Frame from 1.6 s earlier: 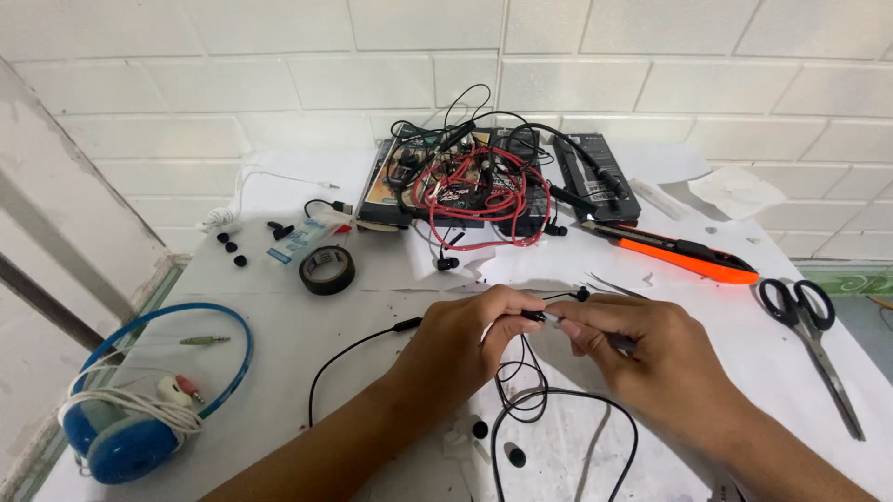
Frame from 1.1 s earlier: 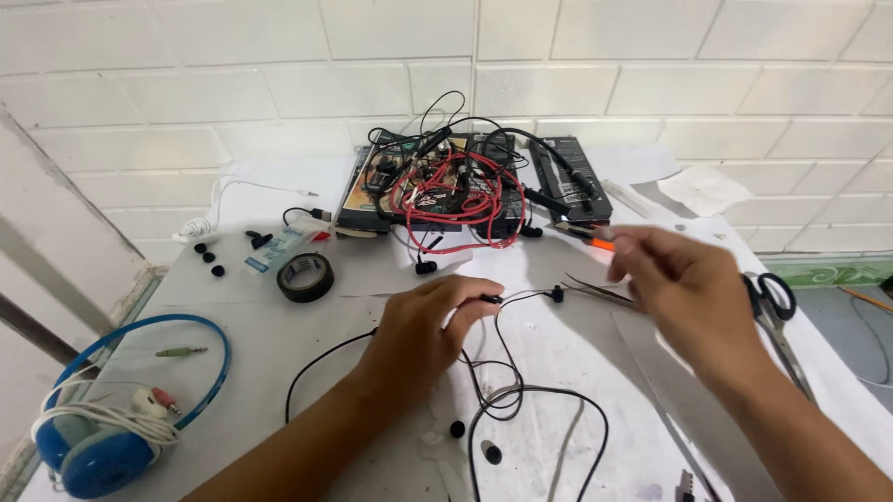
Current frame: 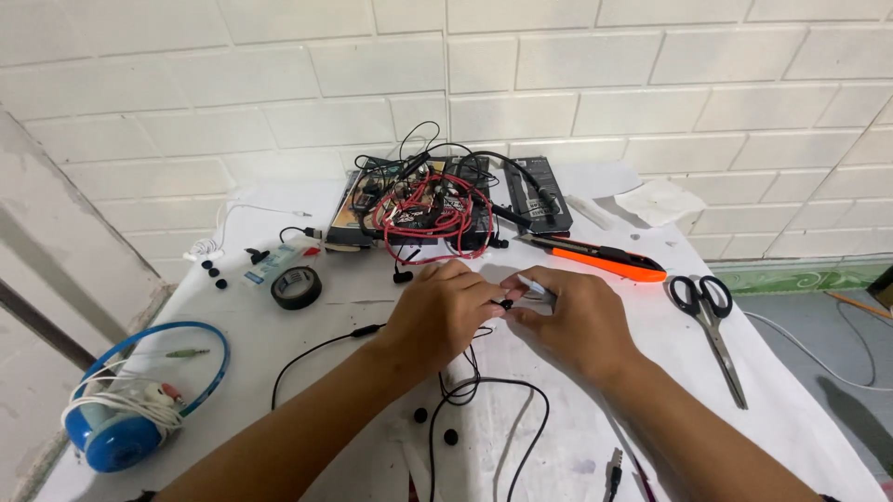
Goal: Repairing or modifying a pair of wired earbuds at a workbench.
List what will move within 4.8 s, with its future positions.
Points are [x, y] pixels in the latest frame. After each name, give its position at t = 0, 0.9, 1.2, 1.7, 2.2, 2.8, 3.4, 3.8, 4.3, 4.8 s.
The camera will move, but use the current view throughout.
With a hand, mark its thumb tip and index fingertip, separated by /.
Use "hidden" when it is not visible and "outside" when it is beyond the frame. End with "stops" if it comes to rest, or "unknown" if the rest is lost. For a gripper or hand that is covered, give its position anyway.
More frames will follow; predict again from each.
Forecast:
black wired earbuds: [504, 304] [502, 306] [504, 313] [505, 311] [511, 316] [512, 321] [512, 314] [507, 308] stops
small gray precision screwdriver: [541, 291] [554, 315] [557, 315] [562, 319] [566, 318] [560, 324] [565, 319] stops
left hand: [501, 306]/[502, 297] [499, 303]/[490, 306] [502, 313]/[490, 313] [500, 313]/[491, 310] [503, 313]/[492, 316] [507, 315]/[488, 321] [501, 312]/[507, 310] [499, 327]/[506, 304] [501, 323]/[502, 304] [499, 324]/[511, 305]
right hand: [526, 315]/[515, 291] [530, 311]/[508, 297] [533, 327]/[519, 307] [528, 323]/[510, 306] [537, 314]/[514, 307] [527, 338]/[518, 315] [526, 332]/[521, 308] [529, 326]/[526, 314] [529, 322]/[520, 302] [527, 327]/[522, 303]

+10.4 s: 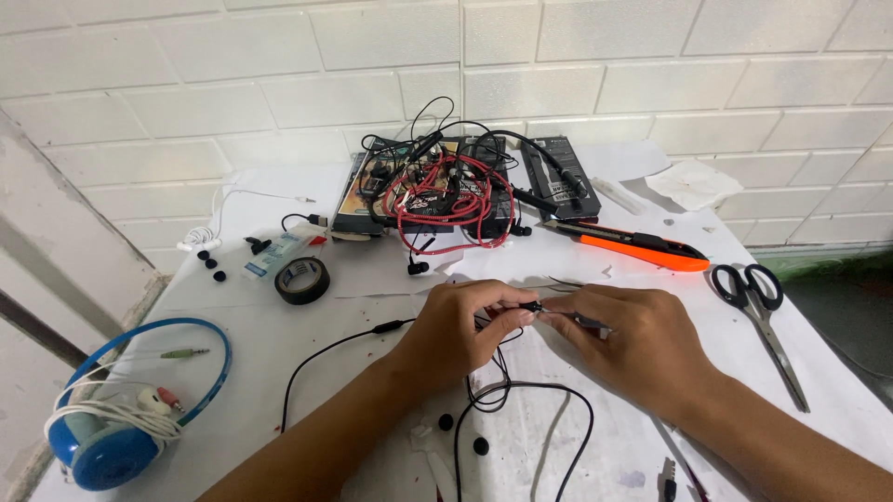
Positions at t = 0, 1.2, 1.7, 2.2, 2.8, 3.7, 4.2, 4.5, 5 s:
left hand: [526, 321]/[533, 300] [521, 312]/[529, 294] [518, 311]/[526, 291] [520, 308]/[530, 292] [524, 303]/[537, 298] [533, 309]/[537, 305] [532, 309]/[538, 305] [534, 311]/[537, 305] [528, 305]/[539, 299]

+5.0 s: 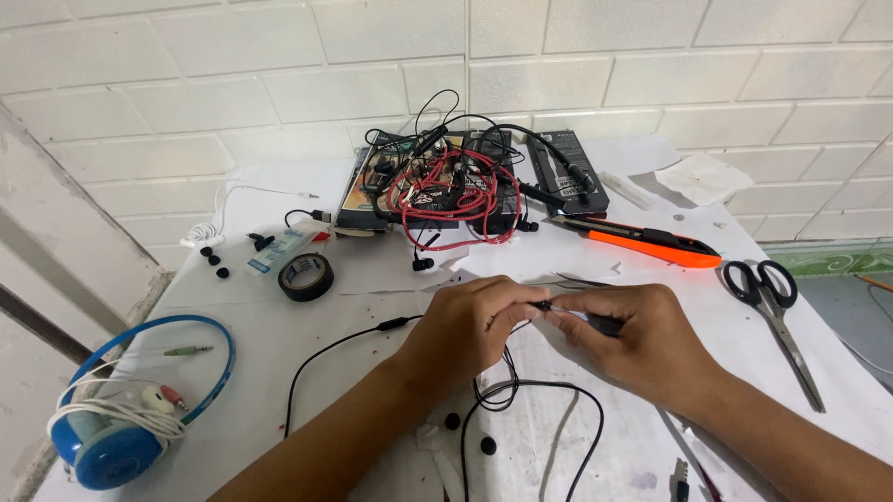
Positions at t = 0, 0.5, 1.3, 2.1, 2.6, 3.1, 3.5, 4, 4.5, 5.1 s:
right hand: [561, 325]/[547, 312] [564, 318]/[546, 292] [563, 320]/[547, 297] [560, 327]/[547, 309] [563, 328]/[552, 308] [565, 317]/[547, 320] [567, 320]/[545, 321] [568, 314]/[547, 321] [565, 317]/[545, 306] [565, 320]/[545, 306]

